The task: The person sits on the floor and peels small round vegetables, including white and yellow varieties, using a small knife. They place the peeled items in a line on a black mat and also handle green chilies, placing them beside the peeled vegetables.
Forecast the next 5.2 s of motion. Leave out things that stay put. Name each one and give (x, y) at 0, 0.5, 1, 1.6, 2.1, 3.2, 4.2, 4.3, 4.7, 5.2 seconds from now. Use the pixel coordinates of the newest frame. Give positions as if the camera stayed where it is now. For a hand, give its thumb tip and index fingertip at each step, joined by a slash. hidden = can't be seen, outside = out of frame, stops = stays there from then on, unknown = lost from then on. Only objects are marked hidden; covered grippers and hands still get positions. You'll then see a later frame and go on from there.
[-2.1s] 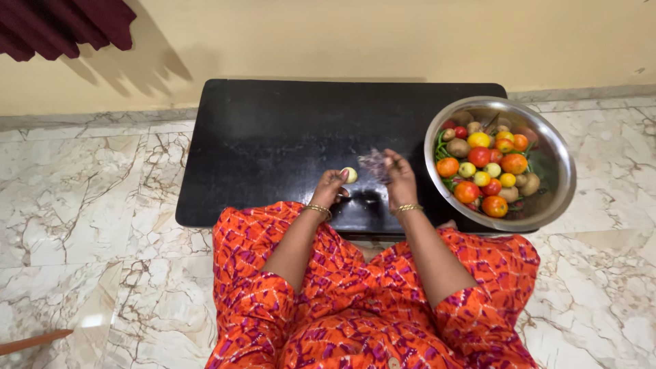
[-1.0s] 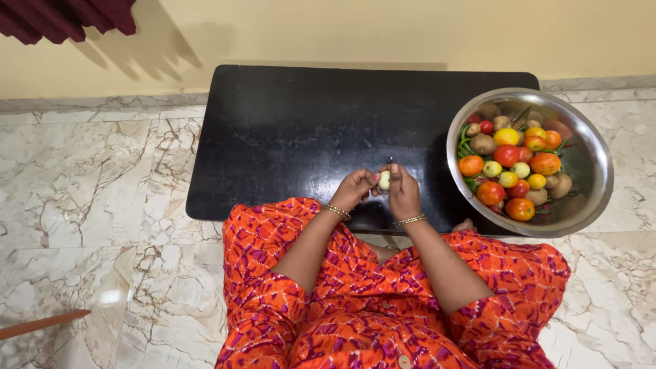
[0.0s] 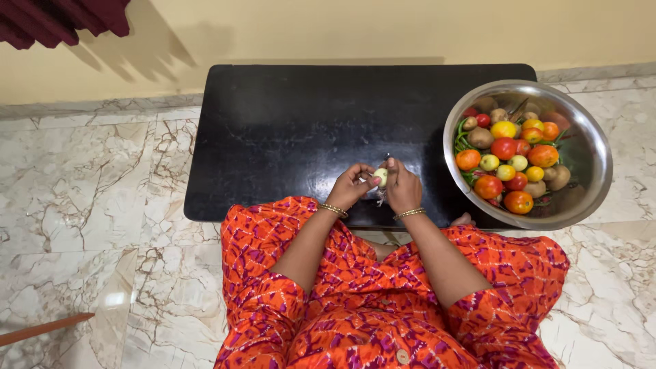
pale whitish round vegetable: (380, 177) (362, 162) (320, 139) (314, 141) (357, 159) (374, 166) (377, 174) stops
small purple patterned cloth scrap: (380, 194) (386, 167) hidden hidden (368, 154) (382, 176) (374, 158) (373, 161) (365, 160) (382, 164)
left hand: (377, 180)/(375, 173) (368, 174)/(358, 156) (328, 147)/(310, 135) (311, 146)/(312, 143) (345, 152)/(360, 163) (378, 170)/(369, 172) (380, 187)/(373, 171) (381, 191)/(377, 175) (377, 184)/(374, 165) (379, 188)/(376, 167)
right hand: (391, 160)/(383, 169) (394, 156)/(394, 155) (389, 227)/(381, 226) (370, 218)/(369, 219) (379, 173)/(368, 154) (384, 157)/(374, 161) (382, 160)/(377, 142) (385, 157)/(376, 143) (382, 157)/(369, 153) (394, 154)/(376, 168)

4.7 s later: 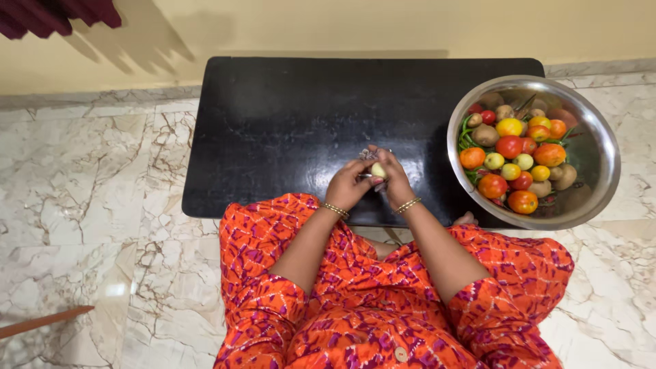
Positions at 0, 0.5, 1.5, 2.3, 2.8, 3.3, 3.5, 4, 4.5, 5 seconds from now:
pale whitish round vegetable: (377, 170) (381, 173) (372, 166) (374, 171) (373, 167) (278, 96) (254, 106) (250, 95) (251, 89) (251, 86)
small purple patterned cloth scrap: (367, 156) (383, 160) hidden hidden hidden (369, 176) stops
left hand: (379, 181)/(375, 161) (380, 185)/(377, 163) (372, 179)/(369, 159) (376, 182)/(374, 161) (376, 181)/(370, 159) (287, 102)/(268, 90) (263, 110)/(249, 101) (259, 100)/(245, 89) (260, 95)/(237, 78) (260, 95)/(238, 80)
right hand: (384, 153)/(370, 148) (396, 149)/(377, 164) (374, 159)/(374, 164) (382, 157)/(371, 157) (385, 155)/(376, 162) (363, 181)/(370, 166) (363, 184)/(368, 171) stops

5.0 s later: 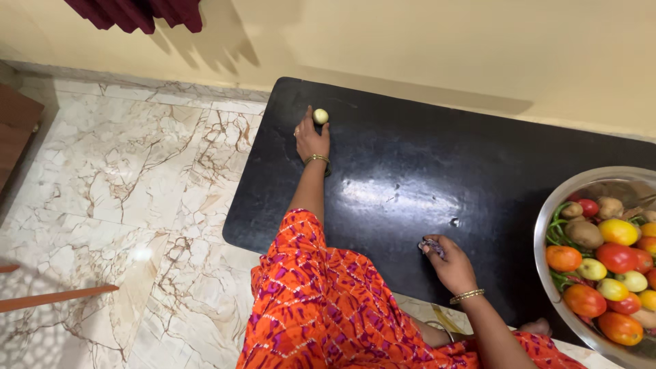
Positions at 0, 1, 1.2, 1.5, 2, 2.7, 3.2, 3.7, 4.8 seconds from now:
small yellow round vegetable: (591, 270) (591, 270) (591, 270) (591, 270) (591, 270) (607, 266) (638, 274) (452, 224) (455, 230)
small purple patterned cloth scrap: (433, 247) (435, 248) (436, 246) (428, 241) (436, 235) (454, 224) (444, 235) (450, 230) (451, 254)
left hand: (327, 126)/(308, 106) (334, 129)/(307, 108) (333, 132)/(304, 111) (423, 144)/(414, 117) (611, 278)/(606, 263) (603, 278)/(601, 256) (629, 289)/(628, 258) (454, 240)/(444, 216) (458, 249)/(456, 225)
right hand: (424, 247)/(428, 239) (427, 250)/(430, 240) (427, 246)/(431, 237) (419, 244)/(423, 236) (427, 236)/(431, 226) (446, 225)/(448, 217) (440, 239)/(441, 231) (448, 227)/(451, 218) (462, 226)/(448, 219)

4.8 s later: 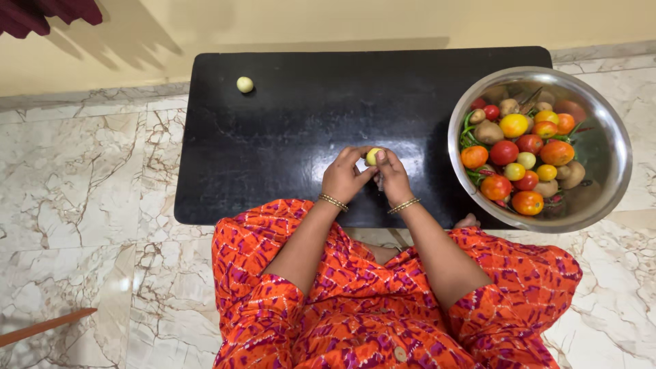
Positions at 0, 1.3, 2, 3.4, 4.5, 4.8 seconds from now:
small purple patterned cloth scrap: (379, 180) (371, 153) hidden (381, 156) stops
left hand: (376, 169)/(371, 150) (374, 169)/(364, 155) (378, 175)/(372, 160) (357, 151)/(364, 152) (374, 163)/(382, 168) (439, 342)/(447, 345)
right hand: (381, 153)/(372, 152) (372, 154)/(371, 143) (396, 145)/(375, 157) (390, 145)/(387, 143) (368, 164)/(371, 156) (370, 155)/(374, 155)

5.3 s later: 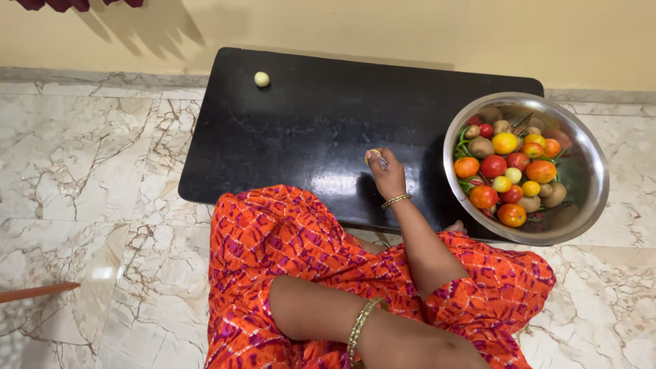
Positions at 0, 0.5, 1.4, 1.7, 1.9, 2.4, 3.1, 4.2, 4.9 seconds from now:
small yellow round vegetable: (372, 156) (371, 158) (369, 163) (371, 161) (368, 160) (363, 159) (361, 161) (363, 170) (365, 167)
small purple patterned cloth scrap: (380, 160) (379, 166) (376, 176) (383, 165) (380, 165) (376, 162) (372, 163) (374, 176) (374, 180)
left hand: (432, 343)/(436, 336) (387, 178)/(395, 161) (366, 174)/(366, 154) (365, 171)/(369, 152) (367, 172)/(369, 151) (366, 165)/(369, 153) (358, 157)/(363, 150) (367, 176)/(372, 158) (366, 174)/(367, 145)
right hand: (368, 153)/(372, 155) (379, 159)/(377, 152) (382, 150)/(371, 159) (383, 148)/(376, 155) (378, 150)/(375, 157) (372, 151)/(369, 156) (366, 153)/(363, 158) (368, 155)/(364, 164) (374, 148)/(362, 164)

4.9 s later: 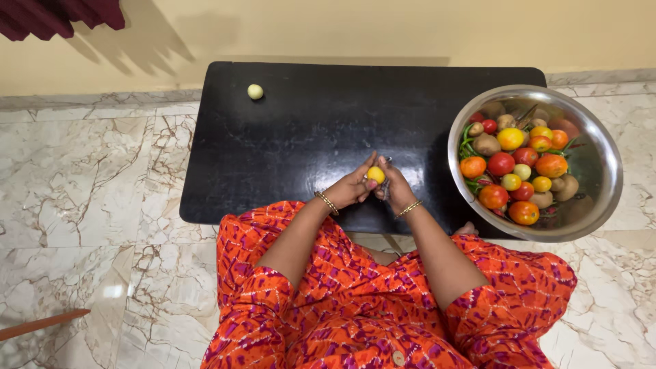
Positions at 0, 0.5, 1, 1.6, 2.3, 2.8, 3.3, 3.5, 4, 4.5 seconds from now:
small yellow round vegetable: (375, 175) (373, 169) (376, 164) (373, 165) (379, 167) (373, 167) (374, 175) (375, 182) (238, 88) (258, 111)
small purple patterned cloth scrap: (385, 189) (380, 173) (383, 176) (378, 179) (386, 178) (381, 179) (383, 185) (383, 193) (370, 180) (369, 184)
left hand: (376, 183)/(375, 152) (376, 181)/(373, 160) (372, 171)/(376, 155) (373, 174)/(373, 158) (372, 175)/(377, 156) (369, 177)/(372, 156) (376, 188)/(375, 165) (375, 193)/(378, 171) (249, 89)/(229, 86) (264, 113)/(250, 108)
right hand: (383, 157)/(372, 173) (381, 158)/(371, 165) (393, 151)/(378, 159) (384, 157)/(372, 166) (395, 152)/(384, 162) (381, 158)/(375, 164) (378, 161)/(370, 167) (384, 160)/(370, 170) (361, 177)/(370, 180) (359, 184)/(367, 183)

